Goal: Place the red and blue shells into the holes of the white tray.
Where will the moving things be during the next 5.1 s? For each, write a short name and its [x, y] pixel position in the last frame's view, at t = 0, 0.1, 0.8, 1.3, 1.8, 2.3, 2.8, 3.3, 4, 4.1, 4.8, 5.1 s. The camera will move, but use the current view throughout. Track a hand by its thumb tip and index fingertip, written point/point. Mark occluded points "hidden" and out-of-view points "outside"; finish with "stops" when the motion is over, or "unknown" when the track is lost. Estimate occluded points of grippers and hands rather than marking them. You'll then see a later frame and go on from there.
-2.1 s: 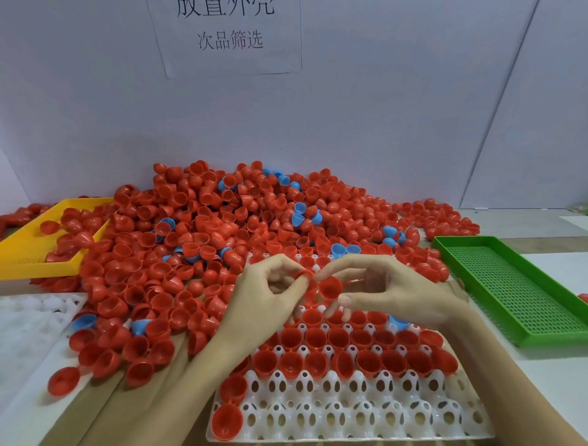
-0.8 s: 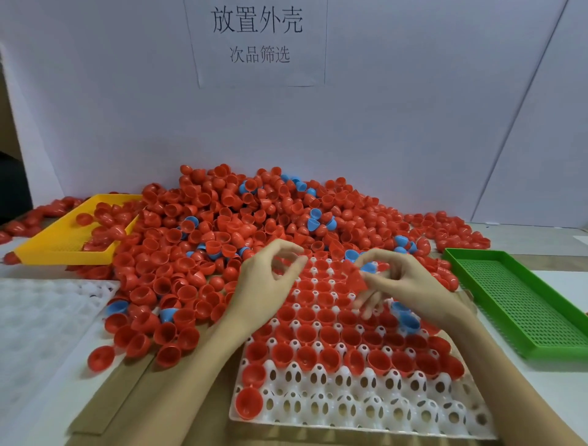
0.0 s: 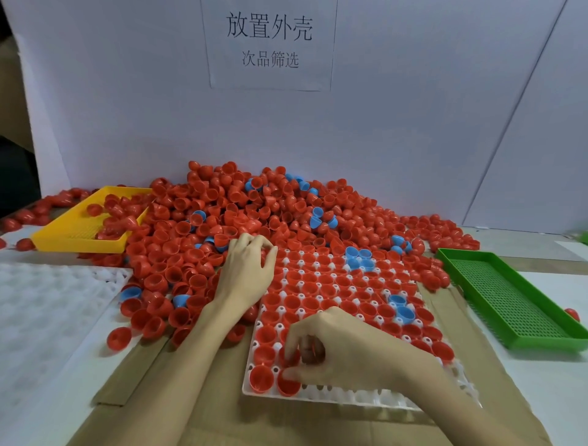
red hinged shell: hidden hidden hidden hidden hidden hidden hidden hidden [275, 225] [303, 236] [345, 268] [346, 269]
left hand: [273, 246]/[270, 247] [272, 246]/[270, 249] [248, 253]/[259, 240] [295, 241]/[293, 241] [248, 248]/[251, 239] [289, 232]/[292, 226] [250, 237]/[257, 219] [247, 215]/[258, 191] [289, 220]/[288, 218] [306, 229]/[303, 226] [343, 269]/[338, 240] [349, 288]/[352, 248]
right hand: [286, 370]/[288, 359] [286, 363]/[293, 356] [391, 240]/[383, 254] [399, 240]/[390, 256] [399, 238]/[389, 253] [399, 240]/[388, 257] [397, 241]/[388, 257] [398, 241]/[388, 257] [396, 242]/[386, 257] [393, 242]/[384, 258] [364, 269]/[352, 256] [353, 273]/[348, 264]

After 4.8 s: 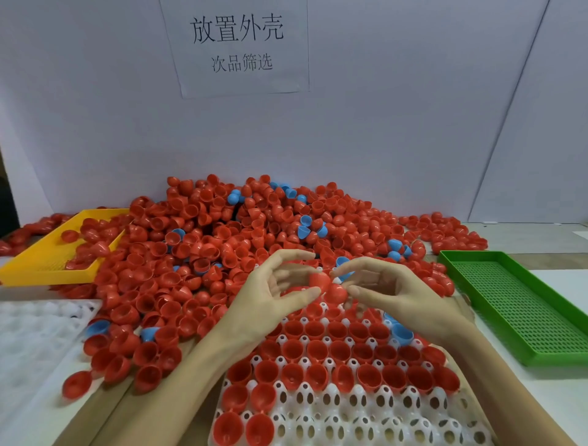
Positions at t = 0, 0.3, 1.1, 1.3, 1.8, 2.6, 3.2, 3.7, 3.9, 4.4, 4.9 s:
red hinged shell: [327, 287] [328, 289] [296, 392] [295, 421] [290, 416] stops
red hinged shell: hidden [313, 302] [302, 293] stops
left hand: [322, 290]/[316, 256] [330, 312]/[330, 266] [215, 246]/[215, 242] [207, 265]/[206, 260] [232, 273]/[229, 257] [283, 277]/[274, 270] [248, 268]/[251, 244] [257, 232]/[257, 211] unknown
right hand: [348, 287]/[334, 273] [335, 294]/[329, 283] [296, 385]/[288, 373] [294, 414]/[283, 406] [317, 304]/[317, 309] [341, 274]/[338, 280] [348, 276]/[332, 275] [352, 274]/[338, 276] [357, 270]/[342, 273] [355, 270]/[341, 273] [358, 269]/[345, 270]

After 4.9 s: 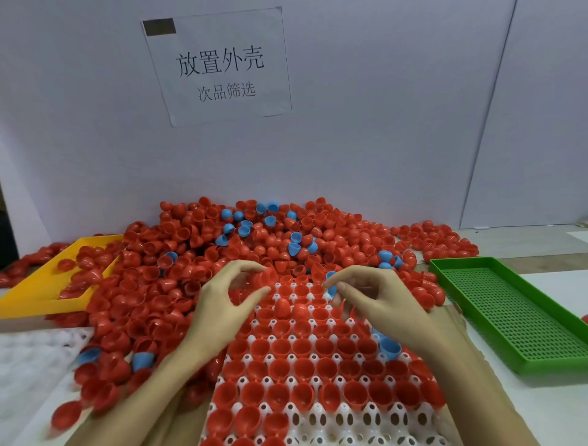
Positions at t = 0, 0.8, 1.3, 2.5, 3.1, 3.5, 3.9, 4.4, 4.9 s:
red hinged shell: [263, 279] [285, 294] [310, 366] [293, 437] [292, 412] outside [305, 437] stops
red hinged shell: [239, 294] [219, 286] [207, 281] [204, 290] [206, 290] [214, 290] [271, 301] [285, 312] [323, 336]
left hand: [269, 290]/[266, 270] [256, 294]/[256, 277] [216, 281]/[206, 274] [221, 286]/[213, 283] [221, 287]/[214, 284] [224, 288]/[218, 283] [251, 311]/[258, 284] [282, 338]/[279, 296] [289, 351]/[298, 318]
right hand: [341, 283]/[328, 285] [325, 299]/[314, 291] [293, 380]/[313, 388] [304, 424]/[290, 425] [305, 430]/[283, 410] outside/[292, 436] [304, 347]/[299, 349] [304, 314]/[302, 310] [331, 353]/[323, 345]

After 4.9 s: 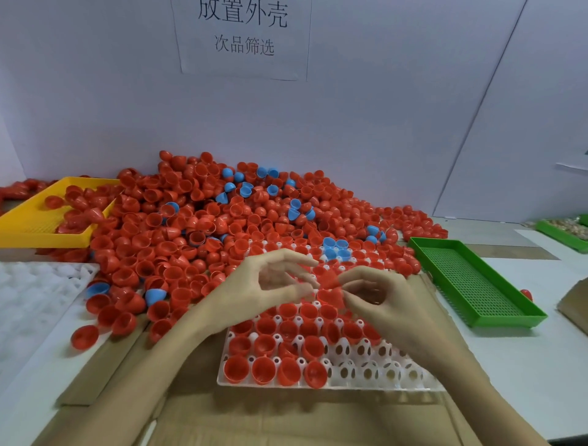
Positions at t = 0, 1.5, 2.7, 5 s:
red hinged shell: [329, 285] [336, 363] stops
left hand: [310, 290]/[317, 265] [220, 253]/[205, 253] [268, 212]/[266, 199] [335, 333]/[328, 333]
right hand: [340, 296]/[334, 289] [371, 229]/[357, 239] [382, 222]/[366, 236] [368, 361]/[368, 358]

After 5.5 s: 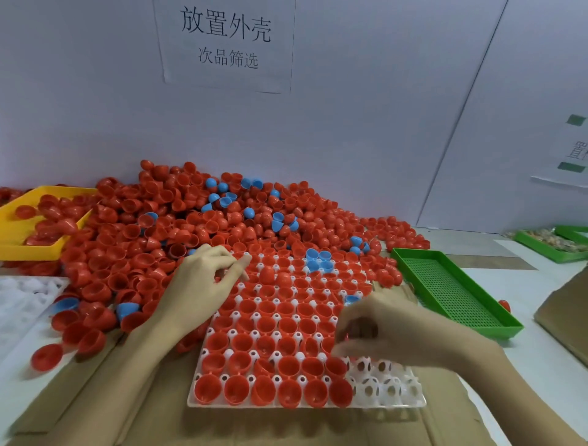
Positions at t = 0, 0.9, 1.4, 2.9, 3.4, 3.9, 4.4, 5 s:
red hinged shell: hidden [294, 238] [302, 291] hidden hidden hidden hidden hidden
blue hinged shell: [277, 222] [277, 222] [277, 222] [262, 265] [284, 295] [293, 303] [367, 377] [361, 381]
left hand: [249, 262]/[247, 282] [225, 250]/[212, 267] [297, 307]/[299, 283] [259, 266]/[256, 251] [279, 295]/[281, 283] [284, 296]/[287, 283] [255, 259]/[263, 277] [232, 244]/[238, 263]
right hand: [333, 352]/[338, 347] [297, 233]/[299, 238] [309, 280]/[297, 291] [263, 254]/[255, 262] [286, 303]/[283, 292] [305, 306]/[300, 296] [372, 377]/[366, 374] [349, 307]/[348, 309]

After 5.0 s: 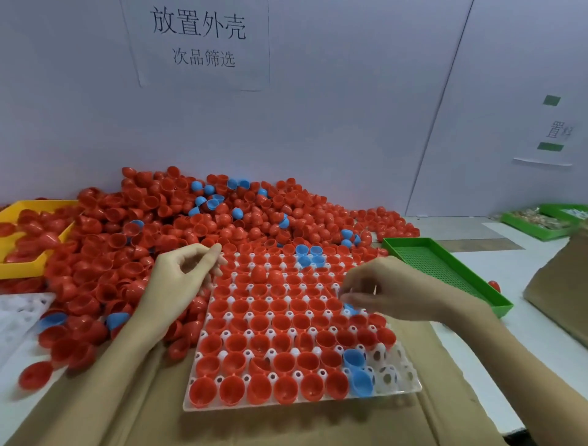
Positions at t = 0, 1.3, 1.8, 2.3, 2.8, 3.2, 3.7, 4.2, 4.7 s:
red hinged shell: hidden [270, 274] [298, 295] [381, 367] stops
red hinged shell: hidden hidden hidden hidden hidden [283, 238] [285, 226] [267, 275] [380, 320]
left hand: [219, 246]/[227, 264] [267, 281]/[259, 265] [273, 293]/[282, 263] [240, 256]/[252, 269] [231, 263]/[232, 274] [226, 265]/[219, 274] [227, 265]/[224, 267] [267, 284]/[263, 266] [209, 270]/[205, 256]
right hand: [341, 299]/[340, 301] [279, 273]/[269, 285] [309, 293]/[302, 290] [382, 367]/[382, 367] [346, 299]/[349, 303] [283, 234]/[285, 231] [284, 221]/[287, 224] [277, 271]/[274, 281] [392, 326]/[392, 328]

